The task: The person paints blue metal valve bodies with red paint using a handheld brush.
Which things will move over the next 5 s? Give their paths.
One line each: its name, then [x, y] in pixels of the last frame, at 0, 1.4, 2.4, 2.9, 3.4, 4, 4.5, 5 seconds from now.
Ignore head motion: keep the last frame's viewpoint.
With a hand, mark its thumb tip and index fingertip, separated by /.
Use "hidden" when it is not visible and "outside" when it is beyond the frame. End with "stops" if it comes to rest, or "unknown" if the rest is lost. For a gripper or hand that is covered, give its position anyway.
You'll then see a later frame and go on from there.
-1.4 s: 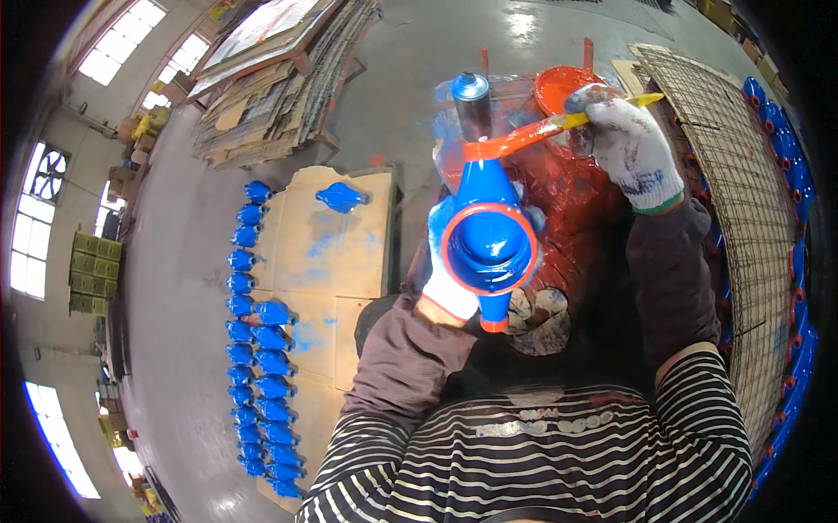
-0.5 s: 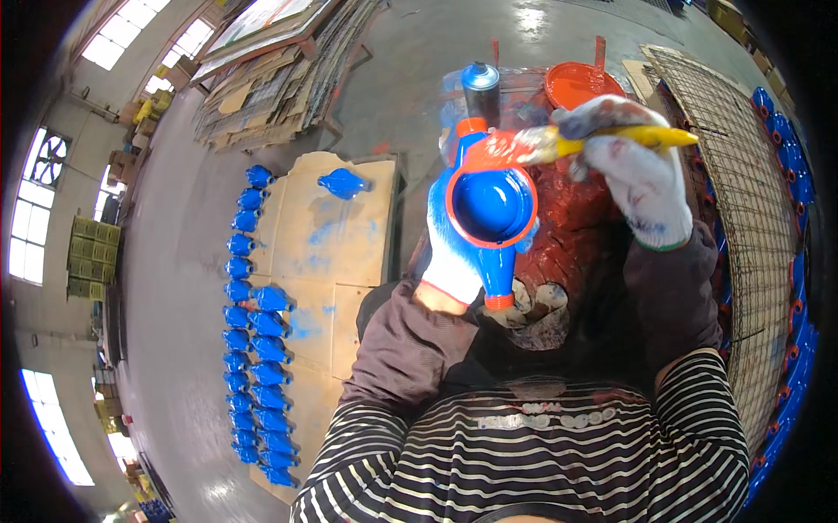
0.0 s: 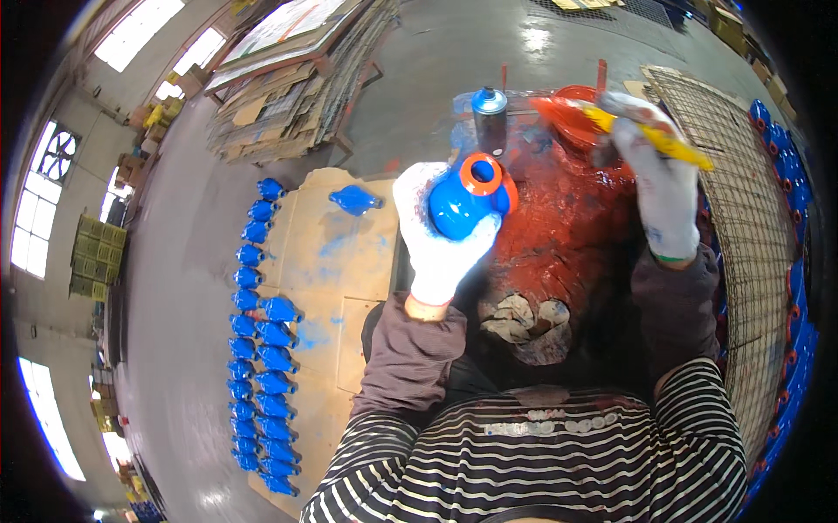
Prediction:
yellow-handled paintbrush: [615, 124] [774, 193] [724, 167] [674, 155] [656, 127] [633, 137] [620, 119] [621, 173]
blue valve body: [354, 200] [354, 200] [305, 173] [304, 256] [460, 185] [470, 143] [567, 214] [516, 186]
left hand: [494, 213]/[435, 169] [366, 266]/[357, 260] [328, 204]/[328, 197] [273, 206]/[328, 178] [407, 160]/[440, 146] [447, 163]/[449, 141] [560, 224]/[541, 172] [539, 202]/[520, 169]
right hand: [621, 132]/[606, 107] [791, 201]/[797, 186] [715, 191]/[714, 163] [679, 164]/[658, 151] [642, 122]/[642, 115] [625, 136]/[625, 130] [600, 129]/[603, 113] [609, 180]/[608, 161]

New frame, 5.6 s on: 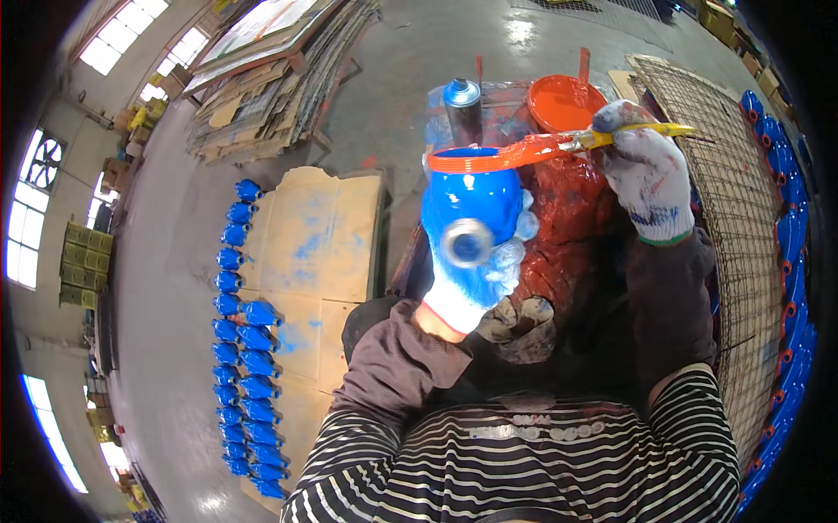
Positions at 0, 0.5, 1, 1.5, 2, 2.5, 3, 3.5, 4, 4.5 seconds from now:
yellow-handled paintbrush: [596, 137] [595, 130] [611, 143] [619, 138] [608, 157] [611, 124] [598, 130] [583, 142] [589, 164] [597, 145]
blue valve body: [471, 203] [479, 205] [501, 218] [505, 248] [505, 228] [471, 224] [491, 218] [517, 226] [510, 218] [506, 252]
left hand: [452, 186]/[520, 185] [483, 216]/[462, 175] [505, 241]/[494, 186] [497, 221]/[507, 206] [490, 209]/[496, 187] [459, 196]/[495, 191] [478, 191]/[481, 166] [524, 249]/[513, 196] [521, 238]/[502, 196] [496, 216]/[515, 206]
right hand: [625, 137]/[603, 116] [584, 136]/[578, 128] [589, 143]/[590, 145] [612, 138]/[596, 132] [600, 159]/[584, 137] [618, 124]/[605, 110] [592, 130]/[581, 122] [563, 159]/[572, 154] [566, 174]/[571, 168] [618, 132]/[596, 125]

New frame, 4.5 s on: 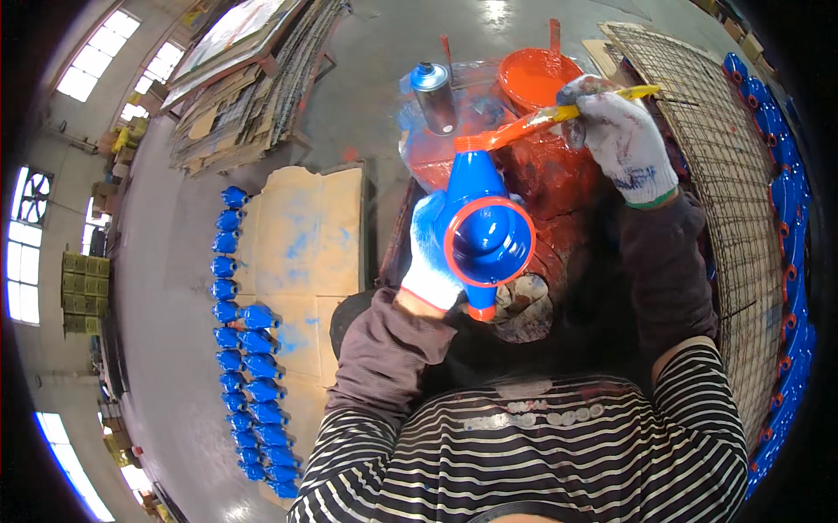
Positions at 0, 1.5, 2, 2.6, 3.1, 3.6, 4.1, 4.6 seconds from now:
yellow-handled paintbrush: [566, 112] [514, 228] [540, 264] [569, 217] [567, 193] [589, 199] [597, 190] [575, 164]
blue valve body: [482, 233] [370, 208] [375, 247] [474, 253] [495, 271] [472, 302] [439, 251] [392, 213]
paint-stained rag: [519, 307] [519, 307] [519, 307] [527, 210] [518, 203] [544, 230] [527, 299] [527, 299]
left hand: [467, 196]/[488, 184] [364, 206]/[375, 174] [328, 224]/[385, 201] [456, 237]/[466, 202] [503, 270]/[490, 209] [444, 270]/[498, 245] [411, 221]/[443, 200] [360, 210]/[386, 177]
right hand: [587, 97]/[563, 92] [506, 226]/[500, 223] [531, 282]/[535, 274] [551, 206]/[547, 190] [531, 200]/[554, 172] [554, 200]/[570, 186] [570, 205]/[567, 161] [545, 176]/[535, 145]

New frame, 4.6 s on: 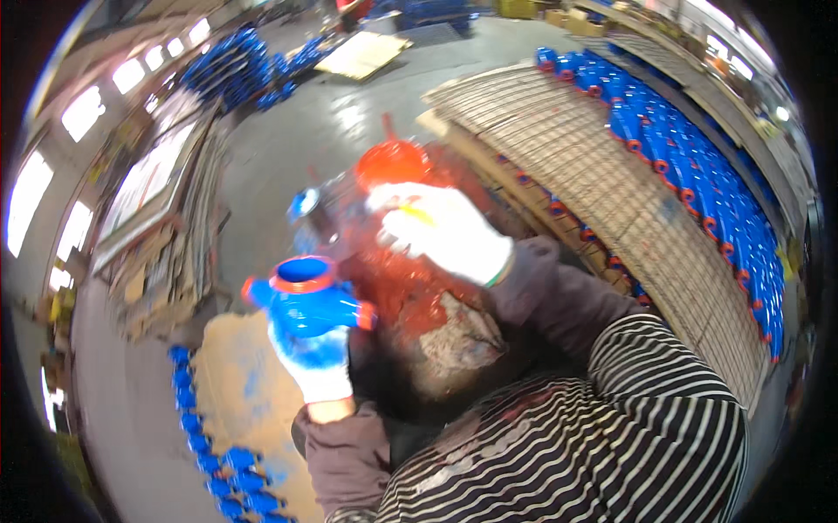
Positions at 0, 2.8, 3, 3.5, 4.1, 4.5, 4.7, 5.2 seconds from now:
yellow-handled paintbrush: [411, 212] [272, 319] [278, 320] [276, 323] stops
blue valve body: [186, 400] [186, 400] [186, 400] [186, 400] [186, 400] [200, 397] [232, 420] [238, 429]
blue valve body: [191, 422] [191, 422] [191, 422] [191, 422] [191, 422] [199, 420] [232, 446] [244, 460]
blue valve body: [198, 443] [198, 443] [198, 443] [248, 425] [282, 415] stops
blue valve body: [207, 463] [207, 463] [207, 463] [247, 449] [276, 438] stops
left hand: [286, 302]/[297, 276] [266, 475]/[270, 478] [217, 438]/[219, 459] [279, 434]/[284, 443] [215, 401]/[193, 397] [216, 409]/[214, 409] [248, 438]/[248, 437] [205, 354]/[191, 347]
right hand: [394, 229]/[381, 213] [276, 336]/[269, 324] [281, 341]/[273, 328] [279, 342]/[271, 330] [279, 345]/[271, 333] stops

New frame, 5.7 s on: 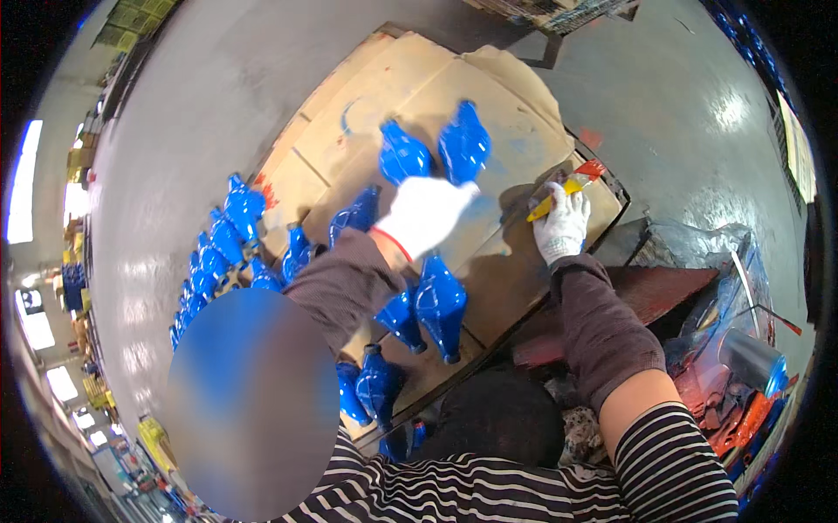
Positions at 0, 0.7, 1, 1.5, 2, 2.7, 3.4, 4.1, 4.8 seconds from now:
yellow-handled paintbrush: [567, 191] [727, 478] hidden hidden hidden [751, 415] hidden hidden hidden
blue valve body: [465, 144] [383, 472] outside hidden [725, 500] [731, 467] outside [699, 518] [689, 493]
blue valve body: [403, 156] [409, 173] [411, 180] [414, 193] stops
left hand: [463, 201]/[466, 196] outside/[296, 468] outside unknown
right hand: [537, 213]/[549, 185] [693, 470]/[717, 477] unknown

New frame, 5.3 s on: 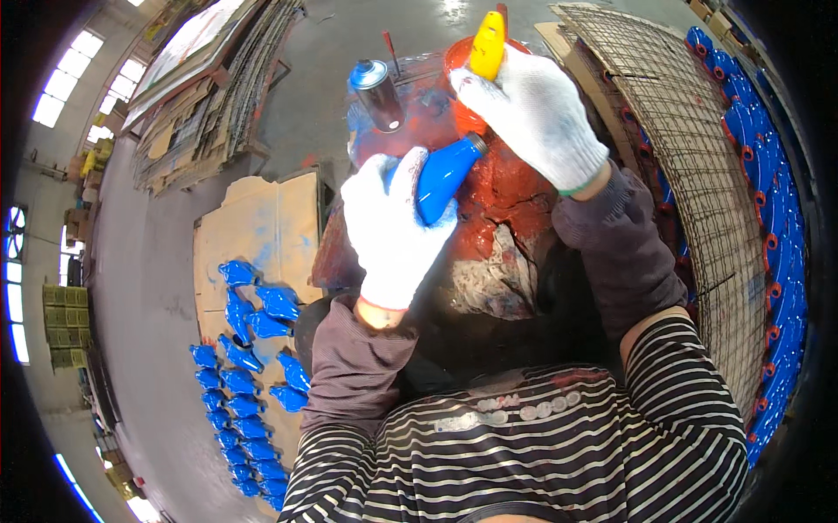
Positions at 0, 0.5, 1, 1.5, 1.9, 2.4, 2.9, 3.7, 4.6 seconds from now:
yellow-handled paintbrush: [482, 68] [505, 90] [523, 75] [534, 54] [486, 85] [506, 87] [535, 81] [491, 103] [381, 163]
blue valve body: [443, 179] [427, 175] [433, 216] [377, 165] [437, 184] [446, 189] [448, 216] [392, 199] [351, 167]
left hand: [440, 201]/[416, 151] [442, 196]/[401, 154] [402, 176]/[454, 166] [424, 170]/[408, 139] [454, 205]/[415, 159] [457, 211]/[426, 165] [424, 187]/[443, 177] [369, 173]/[393, 154] [355, 166]/[369, 145]
right hand: [457, 85]/[478, 77] [476, 102]/[477, 96] [549, 58]/[524, 54] [533, 51]/[523, 56] [468, 97]/[476, 92] [477, 104]/[494, 101] [520, 82]/[505, 78] [479, 102]/[466, 91] [380, 206]/[367, 189]

